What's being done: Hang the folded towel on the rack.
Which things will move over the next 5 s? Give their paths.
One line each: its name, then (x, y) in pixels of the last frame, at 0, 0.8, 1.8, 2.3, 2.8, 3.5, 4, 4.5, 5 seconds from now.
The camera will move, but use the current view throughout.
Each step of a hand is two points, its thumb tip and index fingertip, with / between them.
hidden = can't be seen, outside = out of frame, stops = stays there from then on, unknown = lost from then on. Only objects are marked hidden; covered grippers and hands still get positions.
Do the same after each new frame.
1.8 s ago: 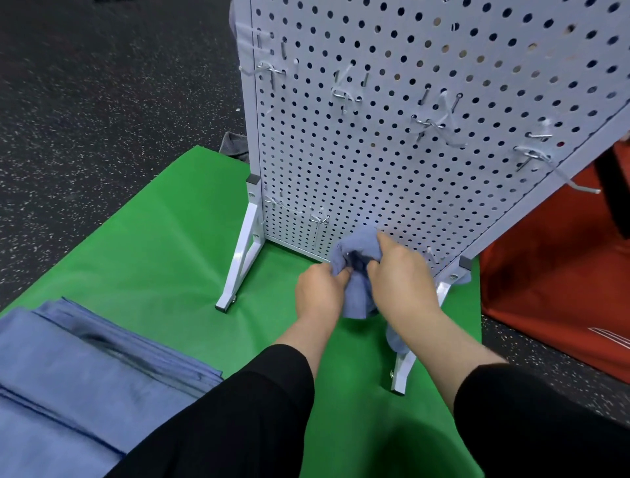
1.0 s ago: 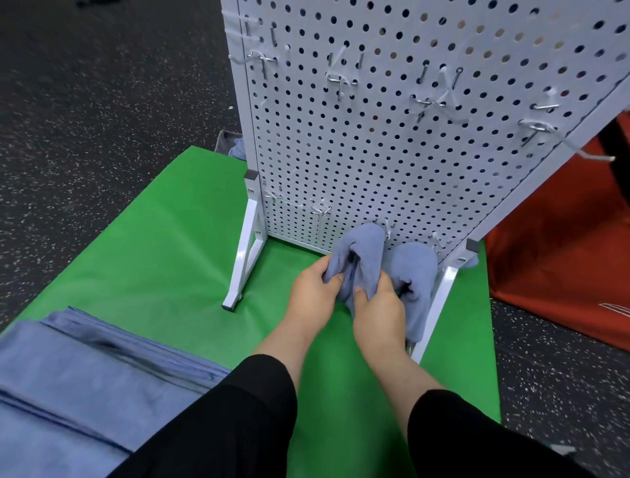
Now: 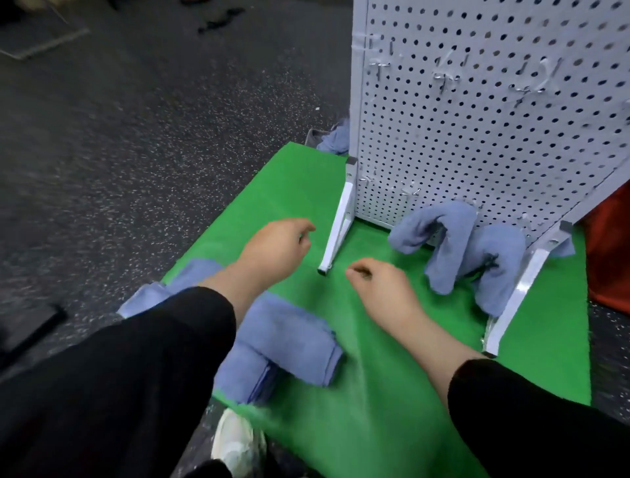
blue folded towel: (231, 370) (231, 370) (349, 251) (352, 210) (357, 186) (359, 201) stops
left hand: (302, 236)/(310, 227) (186, 345)/(202, 344) (336, 252)/(334, 242) (324, 208)/(331, 197) (339, 189)/(350, 180) (344, 224)/(343, 221) (329, 248)/(316, 251) (232, 257)/(232, 260) (216, 328)/(237, 309)
right hand: (347, 272)/(348, 274) (235, 407)/(226, 365) (358, 262)/(355, 247) (380, 226)/(372, 209) (376, 201)/(373, 179) (369, 220)/(371, 218) (359, 248)/(362, 239) (282, 280)/(283, 273) (256, 352)/(251, 312)

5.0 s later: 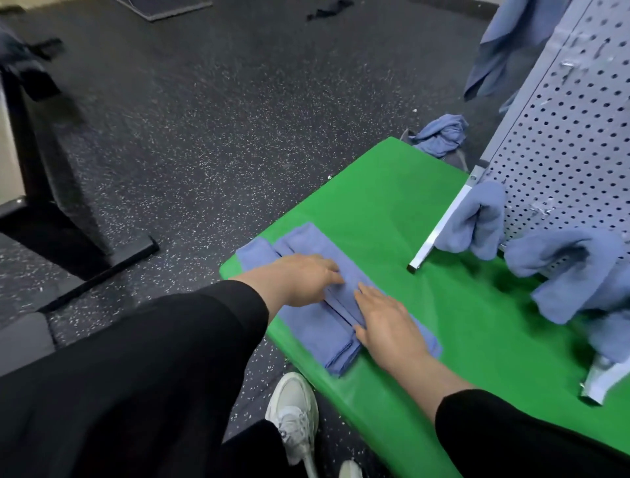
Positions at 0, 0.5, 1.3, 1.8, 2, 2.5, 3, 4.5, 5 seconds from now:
blue folded towel: (349, 284) (366, 275) outside outside outside outside outside hidden hidden
blue folded towel: hidden hidden hidden hidden hidden (348, 275) (348, 275) (348, 275) (353, 294)
left hand: (322, 291)/(340, 279) (358, 269)/(356, 257) outside outside outside outside outside (333, 271)/(342, 266) (338, 284)/(349, 277)
right hand: (354, 324)/(354, 286) (383, 277)/(376, 269) outside outside outside outside outside (352, 327)/(359, 294) (372, 298)/(367, 290)

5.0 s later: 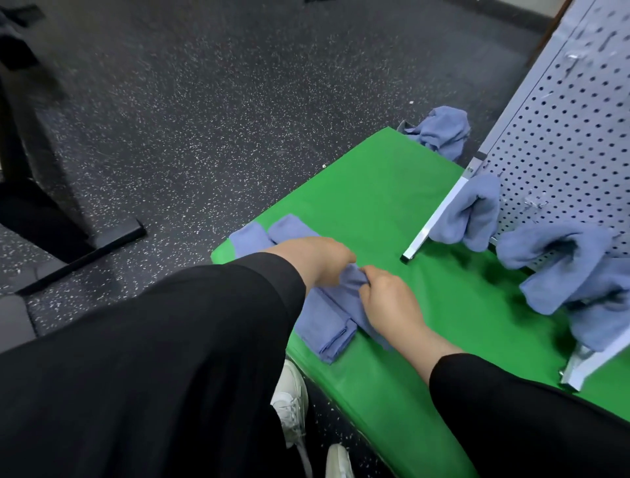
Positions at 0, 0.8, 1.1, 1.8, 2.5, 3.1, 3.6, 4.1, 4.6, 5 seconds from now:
blue folded towel: (349, 281) (588, 237) outside outside outside outside outside stops
blue folded towel: hidden (349, 242) (349, 242) (349, 242) (349, 242) (349, 242) (349, 242) (349, 242) (342, 272) (405, 232)
left hand: (334, 270)/(345, 264) (596, 231)/(595, 215) outside outside outside outside (532, 256)/(529, 240) (314, 254)/(322, 250) (324, 277)/(337, 266) (383, 232)/(378, 229)
right hand: (368, 285)/(363, 278) (624, 256)/(618, 235) outside outside outside outside (559, 302)/(553, 312) (366, 298)/(360, 277) (362, 298)/(358, 279) (418, 245)/(420, 243)

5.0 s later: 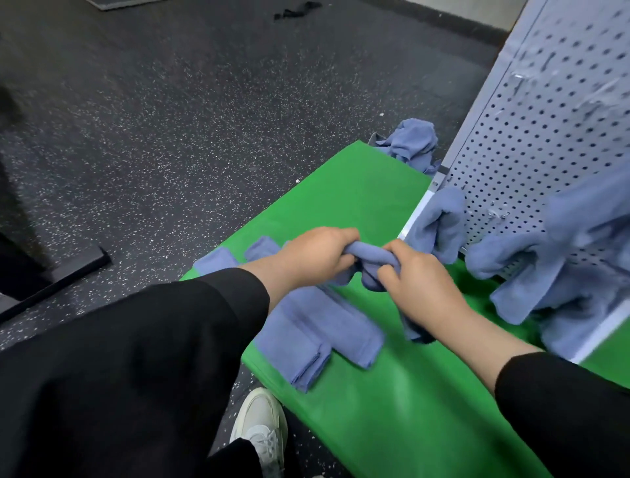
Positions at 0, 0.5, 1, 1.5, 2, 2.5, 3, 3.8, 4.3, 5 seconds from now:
blue folded towel: (370, 255) (542, 227) (615, 149) outside (589, 118) (567, 141) (556, 161) stops
blue folded towel: (330, 315) (330, 315) (330, 315) (330, 315) (330, 315) (330, 315) (330, 315) (330, 315) (323, 306) (457, 223)
left hand: (350, 255)/(345, 252) (518, 242)/(497, 218) (550, 160)/(552, 156) (600, 72)/(597, 82) (568, 133)/(569, 135) (557, 177)/(556, 174) (468, 230)/(478, 225) (297, 290)/(309, 288) (304, 302)/(317, 292) (470, 217)/(463, 208)
right hand: (385, 267)/(387, 264) (543, 237)/(550, 235) outside outside outside (576, 179)/(619, 140) (488, 250)/(490, 261) (336, 328)/(330, 316) (342, 311)/(335, 303) (481, 231)/(483, 227)

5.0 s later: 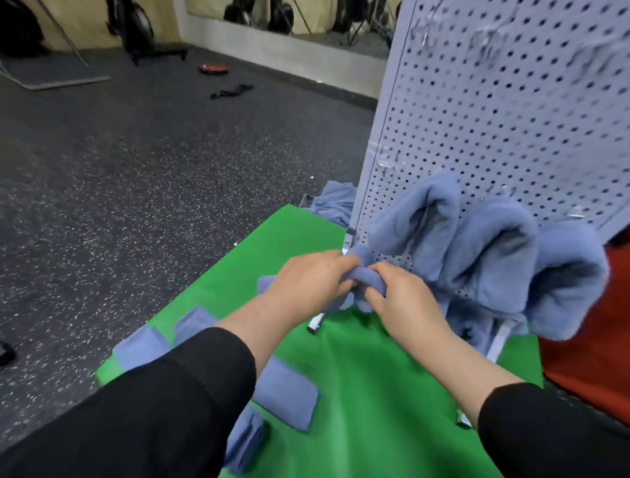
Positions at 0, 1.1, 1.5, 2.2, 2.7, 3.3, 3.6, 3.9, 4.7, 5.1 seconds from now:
blue folded towel: (362, 277) (377, 151) (377, 181) (365, 191) stops
blue folded towel: (271, 382) (271, 382) (271, 382) (271, 382) (271, 382) (273, 326) (343, 299) (490, 278) outside outside
left hand: (355, 277)/(351, 269) (349, 170)/(355, 167) (360, 194)/(361, 199) (261, 274)/(267, 265) (238, 350)/(242, 351) (270, 336)/(266, 330) (323, 303)/(320, 293) (401, 269)/(398, 262) outside outside
right hand: (367, 287)/(369, 283) (405, 160)/(401, 156) (382, 204)/(389, 172) (306, 326)/(312, 303) (265, 392)/(263, 360) (296, 332)/(290, 327) (335, 311)/(345, 294) (444, 270)/(460, 271) outside outside

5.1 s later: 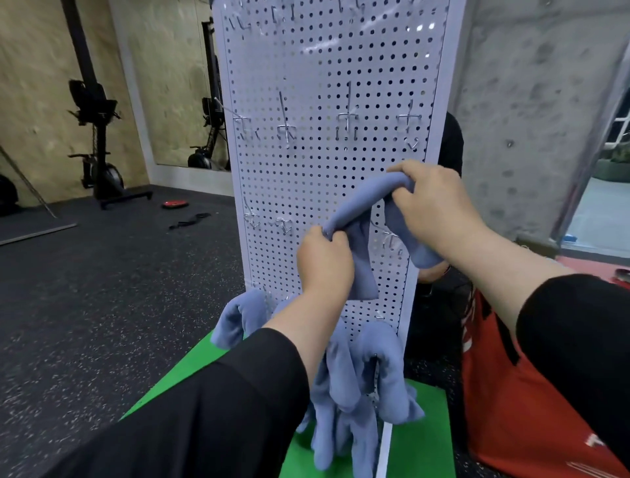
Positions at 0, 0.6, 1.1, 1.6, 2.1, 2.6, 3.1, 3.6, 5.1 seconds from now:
blue folded towel: (366, 197) (365, 201) (386, 245) (386, 261) (371, 263) stops
blue folded towel: outside outside outside outside outside outside outside outside (315, 290)
left hand: (329, 236)/(334, 245) (334, 242)/(333, 257) (370, 258)/(369, 265) (375, 287)/(377, 283) (311, 297)/(305, 325) (113, 473)/outside outside outside (271, 300)/(265, 299)
right hand: (403, 184)/(385, 174) (395, 187)/(383, 187) (425, 261)/(414, 254) (407, 299)/(403, 285) (336, 310)/(336, 281) outside/(173, 473) outside outside (328, 311)/(329, 314)

